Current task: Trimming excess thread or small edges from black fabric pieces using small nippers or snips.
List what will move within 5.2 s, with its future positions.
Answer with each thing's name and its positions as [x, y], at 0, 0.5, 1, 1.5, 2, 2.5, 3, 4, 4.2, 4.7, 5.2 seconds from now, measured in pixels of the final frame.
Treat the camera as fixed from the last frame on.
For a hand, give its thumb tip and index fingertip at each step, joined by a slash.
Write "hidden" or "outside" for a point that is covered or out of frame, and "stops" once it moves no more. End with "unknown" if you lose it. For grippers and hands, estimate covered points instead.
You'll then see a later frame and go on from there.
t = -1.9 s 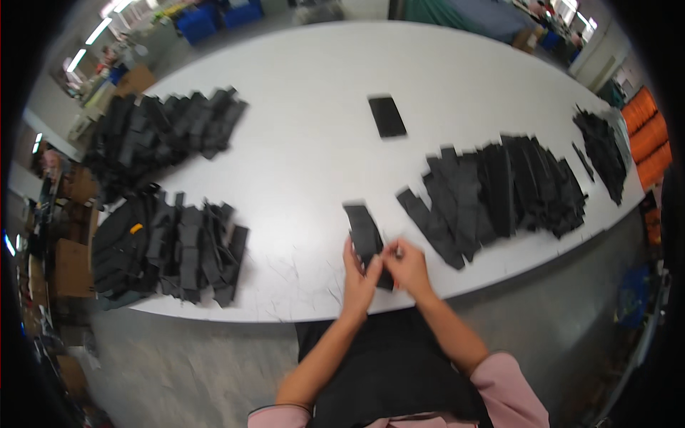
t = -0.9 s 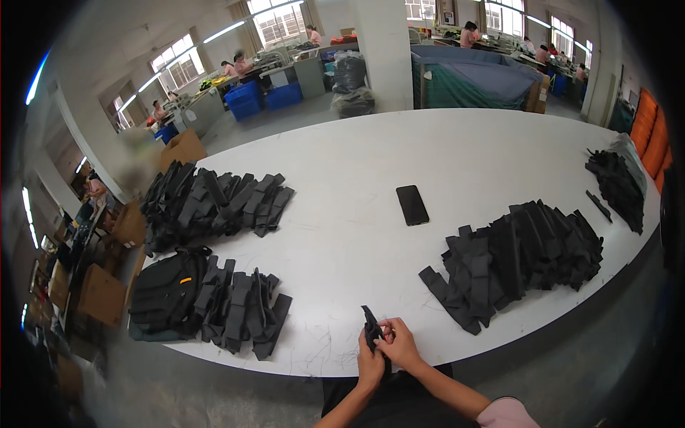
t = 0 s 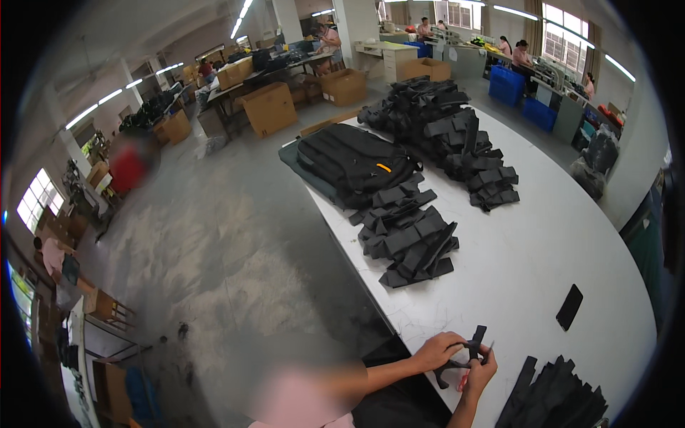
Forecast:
black fabric strip with folded pockets: [467, 349] [445, 351] [443, 357] [443, 358] [435, 363] [430, 367] [428, 369] [438, 363] [458, 360] [458, 343] [462, 347]
black thread snips with orange cord: [487, 355] [480, 362] [463, 359] [469, 363] [459, 363] hidden hidden [464, 372] [449, 389] [475, 382] [461, 377]
left hand: [460, 347]/[464, 340] [456, 317]/[450, 337] [459, 324]/[450, 345] [457, 326]/[449, 347] [456, 335]/[447, 353] [459, 342]/[443, 362] [458, 345]/[442, 362] [454, 346]/[445, 358] [463, 353]/[466, 346] [451, 362]/[454, 344] [446, 368]/[454, 351]
right hand: [473, 359]/[478, 344] [470, 356]/[484, 347] [460, 363]/[467, 349] [464, 364]/[473, 352] [466, 366]/[468, 356] [459, 372]/[456, 365] [456, 372]/[453, 367] [458, 380]/[466, 363] [449, 389]/[453, 371] [468, 384]/[480, 371] [463, 383]/[468, 372]

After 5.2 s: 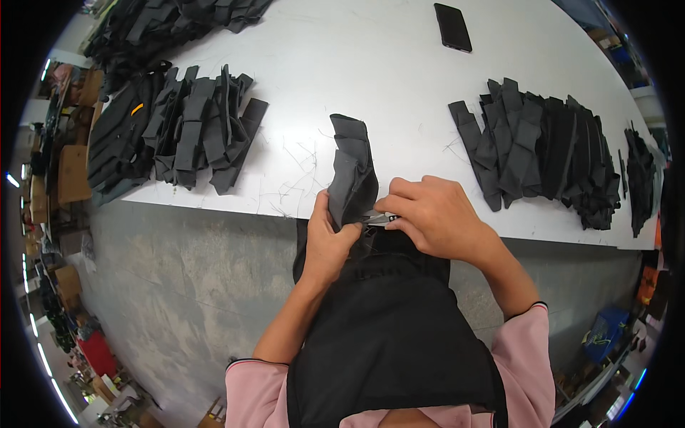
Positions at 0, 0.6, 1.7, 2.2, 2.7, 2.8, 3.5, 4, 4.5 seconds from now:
black fabric strip with folded pockets: [352, 180] [339, 186] [335, 184] [333, 176] [335, 176] [332, 175] [331, 178] stops
black thread snips with orange cord: [385, 219] [394, 190] [366, 250] [379, 219] [371, 221] [377, 228] [393, 217] [390, 213] [386, 213]
black fabric strip with pointed end: [227, 105] [227, 105] [261, 109] [290, 97] stops
left hand: [359, 222]/[349, 190] [356, 197]/[349, 176] [308, 179]/[346, 161] [315, 183]/[346, 163] [320, 184]/[344, 167] [317, 180]/[341, 164] [317, 181]/[342, 168] stops
right hand: [394, 222]/[386, 208] [390, 205]/[388, 189] [365, 254]/[364, 239] [375, 225]/[378, 209] [372, 224]/[375, 212] [373, 230]/[373, 216] [392, 222]/[396, 209] [383, 223]/[384, 206] [378, 223]/[379, 205]

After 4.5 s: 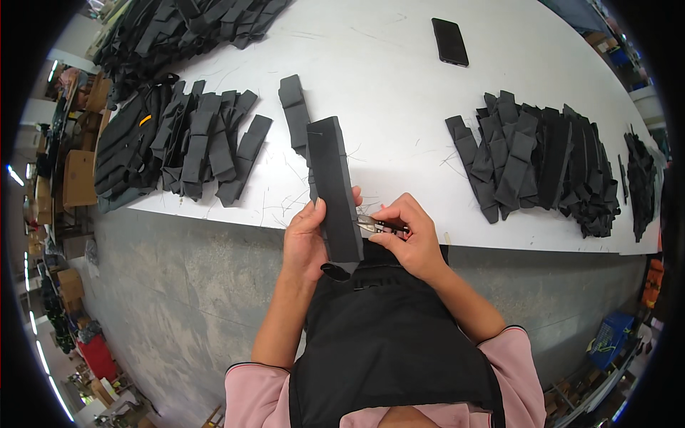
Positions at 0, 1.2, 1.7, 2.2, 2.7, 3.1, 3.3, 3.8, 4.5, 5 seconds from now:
black fabric strip with folded pockets: [335, 194] [333, 212] [337, 207] [339, 215] [345, 225] [346, 227] [346, 225] [347, 229] [353, 236] [361, 231]
black thread snips with orange cord: [383, 226] [352, 248] [360, 250] [394, 207] [392, 207] [397, 213] [390, 213] [389, 213] [391, 216] [397, 208]
left hand: [320, 198]/[343, 186] [331, 198]/[340, 227] [324, 193]/[360, 199] [331, 199]/[345, 197] [340, 206]/[353, 207] [343, 209]/[354, 207] [343, 209]/[351, 206] [345, 212]/[353, 209] [345, 214]/[360, 220] [361, 215]/[374, 213]
right hand: [375, 236]/[376, 219] [352, 252]/[350, 238] [351, 254]/[350, 226] [389, 215]/[393, 195] [386, 215]/[387, 198] [394, 218]/[396, 203] [393, 221]/[393, 207] [393, 216]/[390, 204] [379, 225]/[385, 207] [390, 213]/[391, 202]

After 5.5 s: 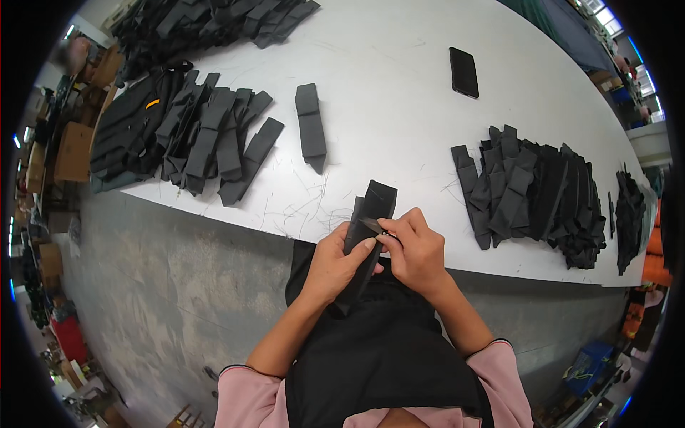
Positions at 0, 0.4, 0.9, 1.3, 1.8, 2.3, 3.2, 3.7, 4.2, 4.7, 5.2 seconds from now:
black fabric strip with folded pockets: [362, 246] [377, 260] [363, 256] [359, 256] [346, 235] [340, 225] [368, 242] [359, 242] [362, 245] [364, 226] [362, 240]
black thread snips with orange cord: [382, 229] [419, 200] [411, 214] [416, 219] [416, 206] [413, 227] [405, 188] [392, 228] [387, 228] [404, 230] [392, 237]
left hand: [372, 239]/[374, 233] [374, 254]/[386, 221] [364, 214]/[381, 203] [374, 227]/[383, 215] [380, 244]/[380, 216] [369, 230]/[369, 208] [380, 243]/[379, 230] [370, 227]/[365, 225] [375, 231]/[368, 229] [369, 234]/[357, 230] [372, 230]/[373, 231]
right hand: [384, 236]/[384, 223] [398, 217]/[397, 208] [412, 223]/[414, 200] [410, 227]/[411, 203] [398, 216]/[403, 221] [405, 233]/[416, 218] [389, 191]/[388, 194] [394, 233]/[395, 218] [388, 234]/[391, 219] [394, 235]/[399, 220] [375, 232]/[384, 232]

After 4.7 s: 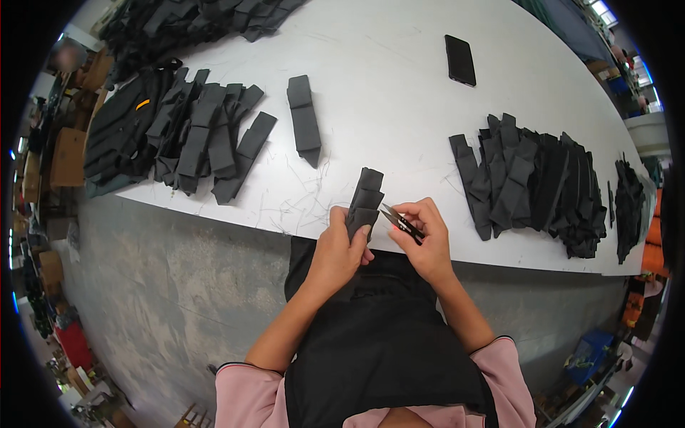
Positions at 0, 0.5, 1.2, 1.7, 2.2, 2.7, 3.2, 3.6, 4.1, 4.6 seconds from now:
black fabric strip with folded pockets: [362, 219] [360, 234] [357, 243] [361, 247] [361, 251] [360, 239] [353, 222] [352, 218] [358, 224] [361, 229]
black thread snips with orange cord: [402, 223] [391, 230] [383, 229] [376, 240] [379, 241] [390, 230] [384, 238] [414, 229] [397, 213] [396, 213]
left hand: [367, 228]/[355, 224] [370, 224]/[371, 224] [363, 240]/[363, 243] [366, 247]/[368, 249] [366, 250]/[371, 251] [364, 239]/[371, 238] [348, 215]/[358, 211] [352, 213]/[360, 209] [356, 221]/[364, 214] [359, 225]/[368, 218]
right hand: [393, 228]/[397, 213] [373, 225]/[383, 225] [377, 238]/[377, 218] [382, 246]/[380, 233] [382, 248]/[378, 233] [385, 239]/[384, 225] [381, 243]/[384, 228] [402, 243]/[403, 227] [402, 220]/[404, 204] [399, 221]/[402, 205]

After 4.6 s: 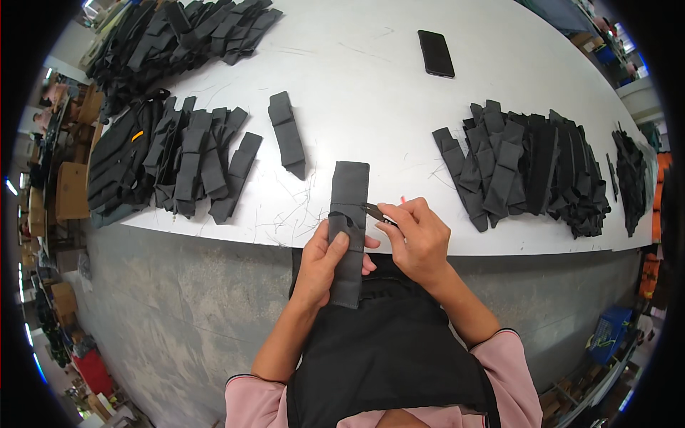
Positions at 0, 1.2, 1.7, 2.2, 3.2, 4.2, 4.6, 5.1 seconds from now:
black fabric strip with folded pockets: [348, 234] [357, 227] [349, 227] [304, 199] [313, 199] [311, 190] [304, 192] [312, 192]
black thread snips with orange cord: [381, 215] [372, 229] [385, 222] [363, 256] [354, 262] [342, 273] [339, 276] [347, 250]
left hand: [344, 231]/[356, 223] [360, 247]/[348, 220] [350, 238]/[334, 219] [294, 187]/[309, 186] [301, 184]/[317, 184] [300, 174]/[311, 165] [289, 176]/[299, 177] [305, 185]/[309, 182]
right hand: [385, 222]/[385, 206] [376, 230]/[369, 215] [378, 230]/[378, 215] [366, 264]/[362, 249] [364, 264]/[354, 254] [352, 266]/[340, 264] [344, 262]/[339, 262] [343, 255]/[340, 238]

